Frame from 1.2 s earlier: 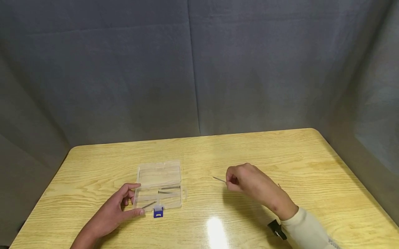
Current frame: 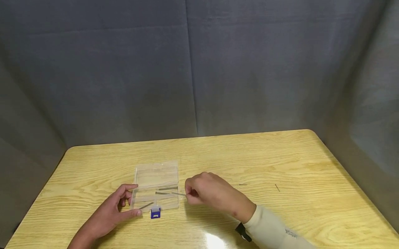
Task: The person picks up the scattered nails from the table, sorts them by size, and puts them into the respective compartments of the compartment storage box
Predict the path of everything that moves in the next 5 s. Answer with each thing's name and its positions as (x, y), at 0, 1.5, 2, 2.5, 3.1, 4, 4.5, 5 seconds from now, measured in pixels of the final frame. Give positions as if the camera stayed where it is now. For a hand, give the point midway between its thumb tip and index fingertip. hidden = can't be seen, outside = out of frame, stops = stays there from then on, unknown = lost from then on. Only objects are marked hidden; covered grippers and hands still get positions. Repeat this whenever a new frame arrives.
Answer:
long metal nail: (179, 194) (146, 199) (142, 196) (145, 202) stops
right hand: (194, 192) (162, 194) (157, 192) (166, 187) (185, 183) (210, 181) (226, 181) (236, 180)

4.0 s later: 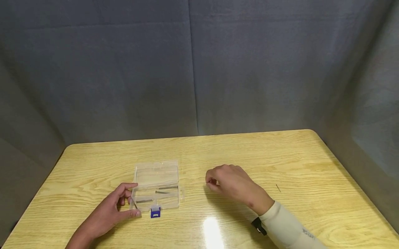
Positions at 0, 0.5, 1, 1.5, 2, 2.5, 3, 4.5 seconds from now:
small thin nail: (243, 184) (243, 184) (243, 184) (243, 184) (243, 184) (242, 187) hidden (252, 200)
right hand: (210, 181) (226, 181) (236, 180) (243, 183) (245, 182) (248, 185) (246, 186) (242, 189)

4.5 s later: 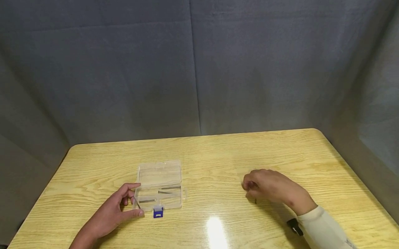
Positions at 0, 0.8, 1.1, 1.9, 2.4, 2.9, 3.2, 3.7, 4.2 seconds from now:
small thin nail: (256, 201) hidden hidden hidden hidden (252, 191) (247, 189) (232, 191) (218, 193)
right hand: (246, 190) (259, 198) (260, 195) (265, 191) (263, 191) (256, 189) (249, 187) (237, 188) (221, 188)

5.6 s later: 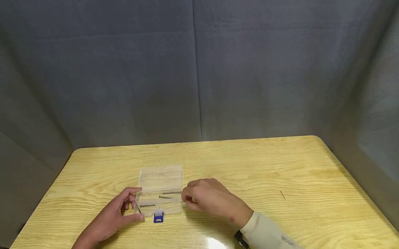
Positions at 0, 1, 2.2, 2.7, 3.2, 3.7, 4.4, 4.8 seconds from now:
small thin nail: (183, 202) hidden (175, 209) stops
right hand: (189, 197) (177, 197) (203, 195) (218, 195) (242, 191) (264, 190) (283, 191) (280, 193)

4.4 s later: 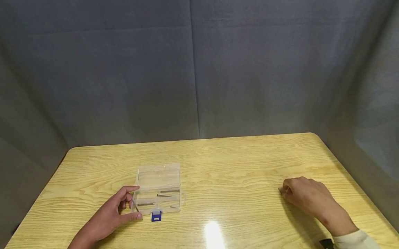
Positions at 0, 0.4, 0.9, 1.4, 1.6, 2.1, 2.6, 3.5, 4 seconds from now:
small thin nail: (280, 191) (280, 191) hidden hidden hidden hidden hidden (269, 187) (257, 190)
right hand: (281, 188) (278, 190) (277, 188) (278, 189) (278, 189) (279, 189) (277, 189) (264, 182) (253, 186)

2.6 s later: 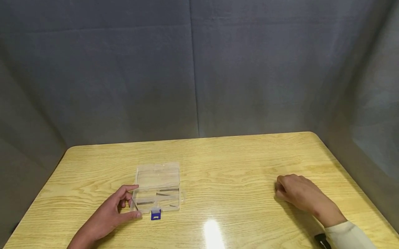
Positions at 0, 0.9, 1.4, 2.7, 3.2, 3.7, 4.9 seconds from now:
small thin nail: hidden (268, 186) (256, 188) (212, 188) (198, 190) (190, 192) (168, 196)
right hand: (276, 188) (262, 181) (251, 185) (213, 184) (199, 186) (191, 187) (170, 191)

